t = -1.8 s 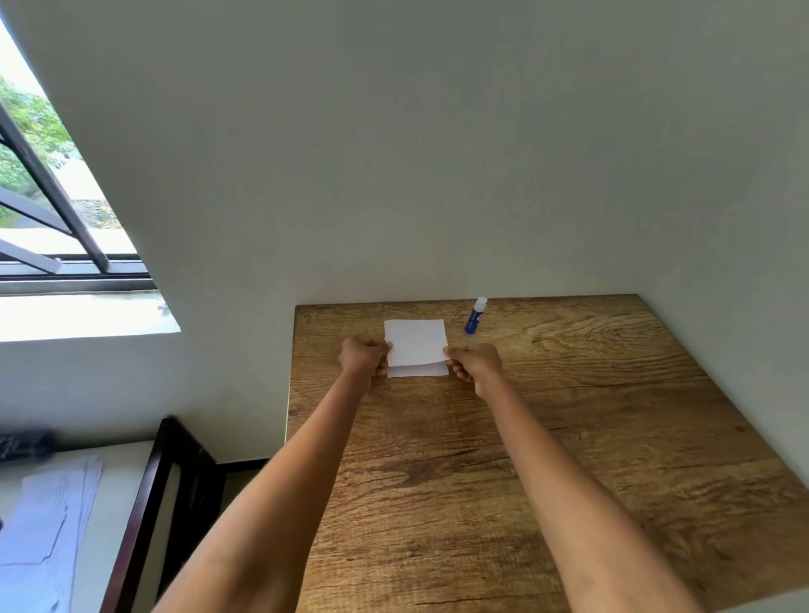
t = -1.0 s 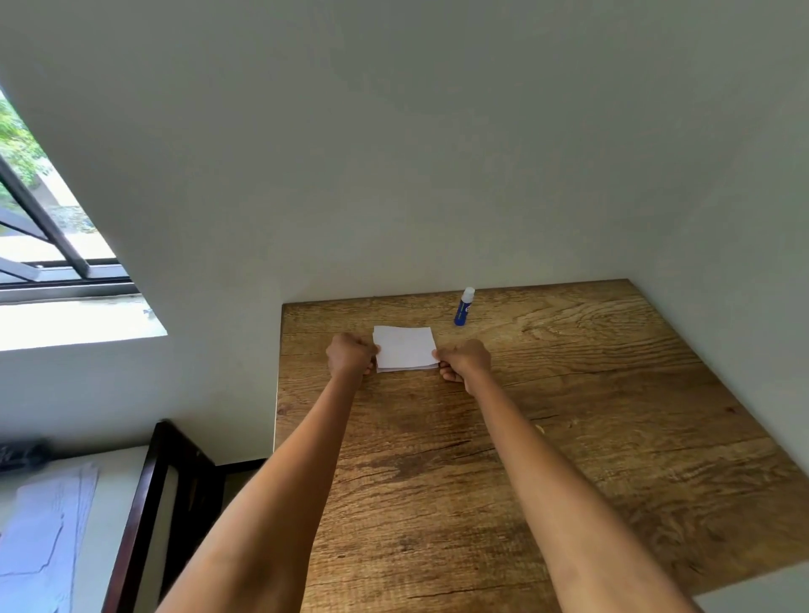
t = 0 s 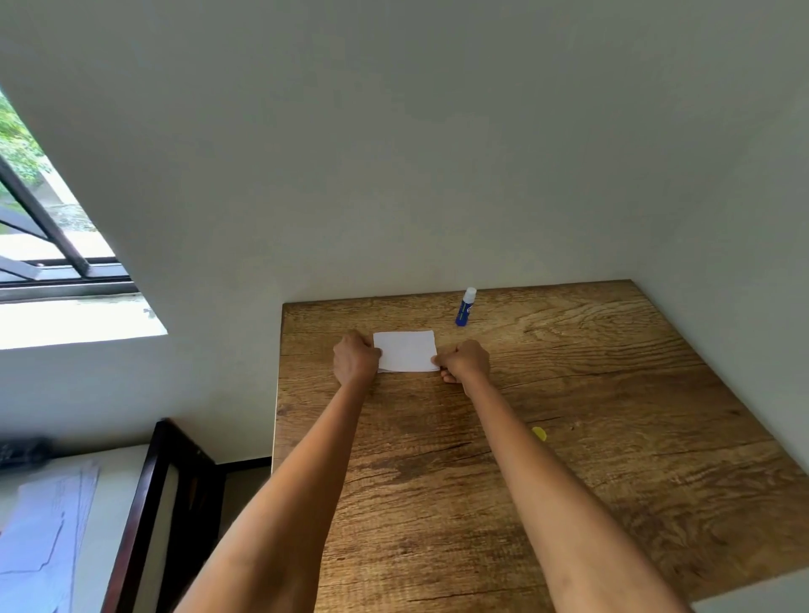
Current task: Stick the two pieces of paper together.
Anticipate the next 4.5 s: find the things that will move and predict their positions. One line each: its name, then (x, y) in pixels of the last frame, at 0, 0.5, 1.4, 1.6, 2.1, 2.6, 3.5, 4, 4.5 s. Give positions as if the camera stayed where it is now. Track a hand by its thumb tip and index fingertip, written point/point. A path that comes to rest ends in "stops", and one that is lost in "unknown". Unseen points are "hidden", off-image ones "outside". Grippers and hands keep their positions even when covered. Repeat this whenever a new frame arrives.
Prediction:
left hand: (374, 351)/(367, 345) (377, 359)/(371, 345) (383, 366)/(372, 344) (383, 367)/(372, 343) (383, 366)/(377, 334) (384, 348)/(378, 329) (399, 350)/(389, 333) (397, 356)/(379, 333) (381, 341)/(367, 315)
right hand: (436, 358)/(444, 360) (434, 359)/(442, 362) (427, 386)/(436, 364) (433, 384)/(448, 366) (390, 355)/(395, 332) (412, 354)/(436, 333) (414, 354)/(431, 333) (426, 342)/(438, 339) (419, 331)/(420, 333)

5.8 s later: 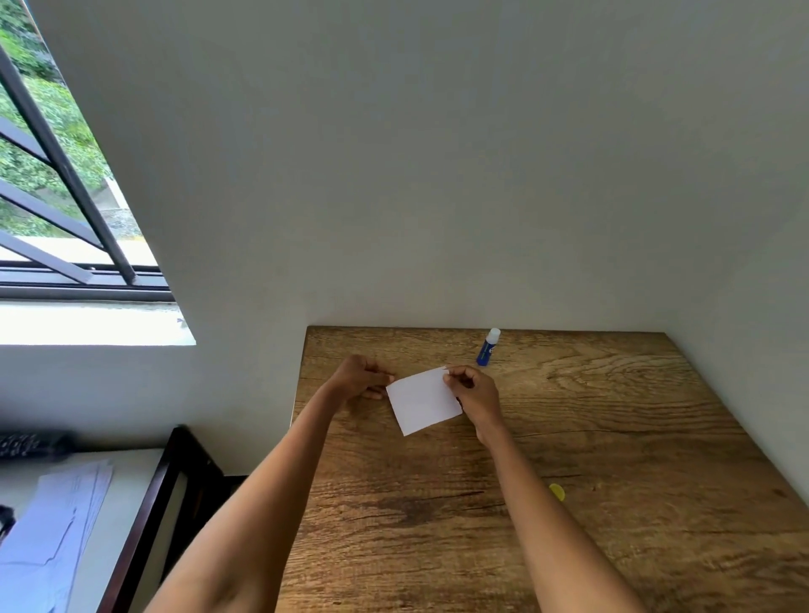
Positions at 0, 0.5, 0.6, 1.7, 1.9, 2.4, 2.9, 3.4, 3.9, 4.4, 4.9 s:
white paper piece: (423, 399) (423, 396) (423, 395) (467, 382) (466, 386) (428, 377) (421, 390) stops
white paper piece: hidden hidden hidden (420, 378) (416, 391) (417, 408) (436, 411) (436, 411) (436, 411) hidden hidden
left hand: (391, 379)/(394, 377) (388, 378)/(390, 368) (388, 377)/(390, 369) (392, 367)/(399, 367) (391, 372)/(398, 366) (384, 369)/(391, 366) stops
right hand: (446, 377)/(444, 372) (444, 378)/(443, 376) (445, 381)/(444, 380) (485, 382)/(484, 383) (491, 382)/(495, 390) (450, 364)/(450, 369) (441, 370)/(445, 371) (444, 371)/(446, 372) (442, 371)/(445, 371) (433, 378)/(444, 374) (430, 380)/(443, 373)

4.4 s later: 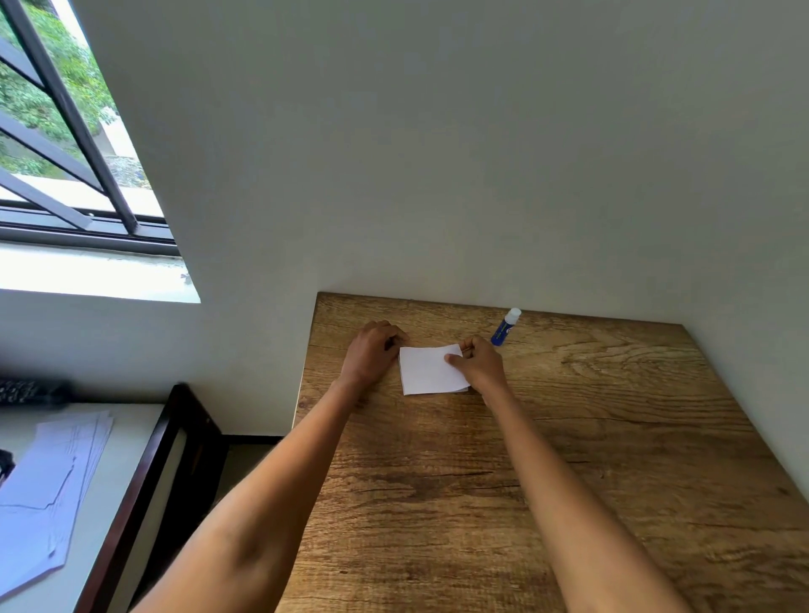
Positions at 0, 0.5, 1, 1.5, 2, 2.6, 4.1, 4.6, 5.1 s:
white paper piece: (432, 369) (430, 370) (431, 369) (431, 367) (448, 362) (428, 366) (430, 366) (429, 370) (421, 353)
left hand: (396, 340)/(404, 337) (395, 336)/(402, 333) (405, 361)/(402, 345) (412, 368)/(401, 346) (410, 370)/(402, 347) (420, 375)/(396, 346) (405, 355)/(395, 355) (434, 330)/(427, 333) (416, 322)/(409, 330)
right hand: (446, 354)/(458, 351) (443, 356)/(457, 351) (445, 357)/(457, 352) (446, 355)/(463, 346) (408, 363)/(414, 344) (430, 361)/(468, 347) (459, 333)/(455, 343) (440, 327)/(444, 344) (446, 342)/(447, 351)

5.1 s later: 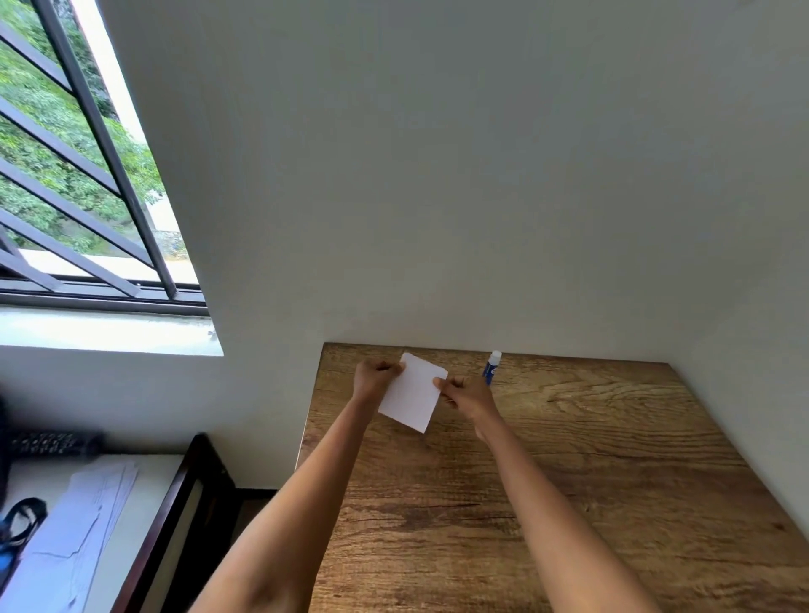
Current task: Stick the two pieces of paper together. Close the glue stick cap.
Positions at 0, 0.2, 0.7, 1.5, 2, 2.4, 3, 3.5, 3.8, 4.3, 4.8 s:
white paper piece: (412, 393) (407, 406) (405, 391) (405, 384) (414, 387) (428, 381) stops
blue glue stick: (490, 368) (490, 368) (490, 368) (490, 368) (490, 368) (490, 368) (490, 368) (490, 368) (491, 365) (506, 326) (488, 287)
left hand: (406, 365)/(401, 373) (413, 364)/(409, 370) (408, 354)/(403, 362) (390, 360)/(386, 370) (389, 362)/(394, 374) (404, 375)/(398, 369) (405, 382)/(398, 365) (467, 378)/(458, 353) (490, 374)/(484, 356) (510, 327)/(509, 325) (488, 294)/(496, 282)
right hand: (433, 382)/(434, 390) (425, 387)/(430, 399) (424, 397)/(429, 408) (432, 404)/(430, 411) (439, 395)/(445, 392) (454, 387)/(458, 387) (449, 389)/(452, 386) (500, 389)/(504, 384) (499, 376)/(501, 364) (498, 350)/(492, 345) (471, 317)/(478, 318)

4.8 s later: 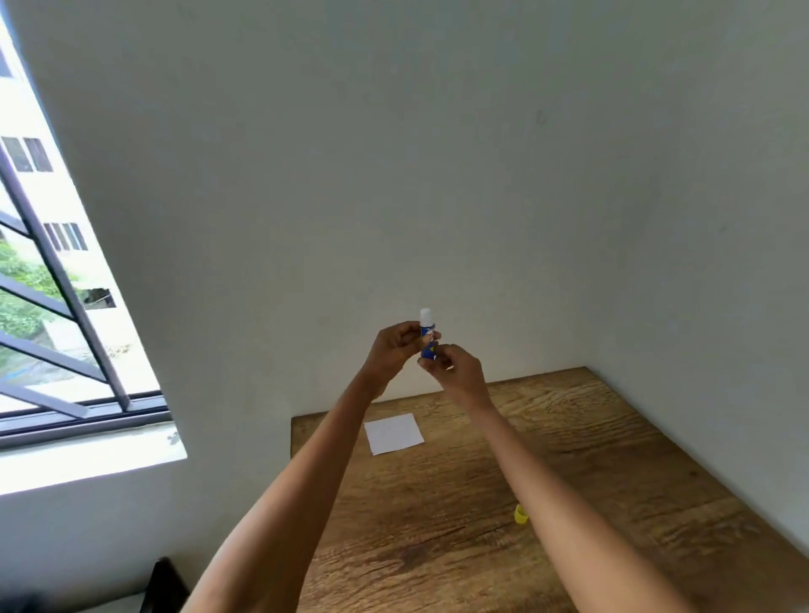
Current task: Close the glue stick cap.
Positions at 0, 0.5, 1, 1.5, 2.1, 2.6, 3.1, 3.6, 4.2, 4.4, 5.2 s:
blue glue stick: (427, 334) (421, 330) (432, 319) (434, 320) (431, 310) (427, 306) (430, 288) (427, 284) (428, 273) (428, 279) (428, 285)
left hand: (428, 339)/(432, 328) (426, 333)/(430, 324) (436, 322)/(438, 314) (436, 321)/(436, 310) (434, 312)/(436, 302) (429, 308)/(432, 297) (432, 290)/(434, 278) (430, 291)/(430, 276) (429, 277)/(435, 260) (428, 285)/(434, 269) (427, 290)/(430, 272)
right hand: (420, 360)/(425, 360) (416, 352)/(426, 354) (427, 341)/(435, 342) (424, 339)/(438, 337) (425, 329)/(424, 329) (425, 323)/(421, 325) (427, 308)/(425, 308) (420, 298)/(423, 292) (422, 286)/(423, 280) (415, 291)/(426, 292) (421, 303)/(420, 297)

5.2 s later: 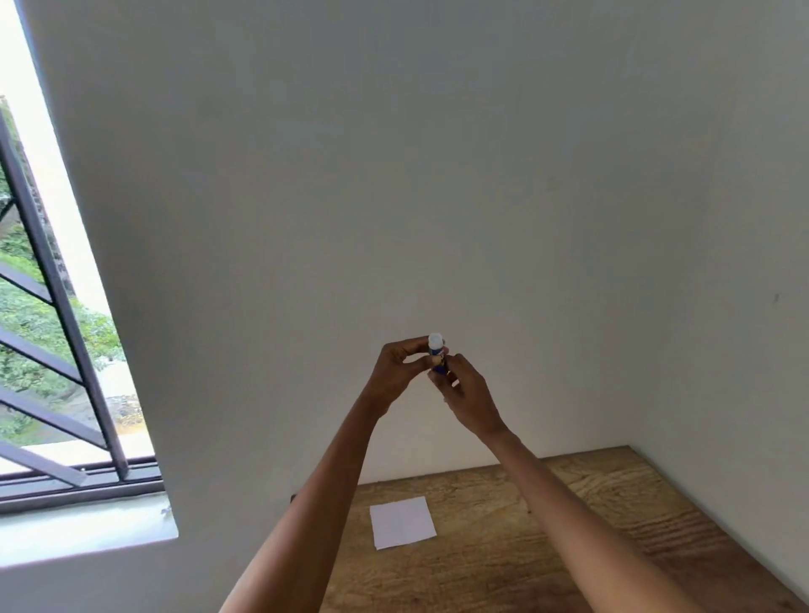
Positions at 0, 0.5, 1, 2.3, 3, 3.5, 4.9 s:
blue glue stick: (437, 354) (424, 368) (416, 372) (492, 541) (484, 546) (475, 503) (464, 498)
yellow glue stick cap: outside outside outside outside (522, 534) (475, 465) (461, 474)
left hand: (436, 360)/(440, 340) (425, 374)/(428, 354) (416, 377)/(421, 358) (492, 546)/(488, 537) (488, 547)/(485, 535) (481, 497)/(482, 490) (466, 496)/(470, 495)
right hand: (430, 374)/(429, 367) (420, 389)/(420, 387) (412, 390)/(414, 391) (571, 608)/(542, 564) (518, 537)/(524, 527) (480, 460)/(486, 465) (449, 528)/(467, 470)

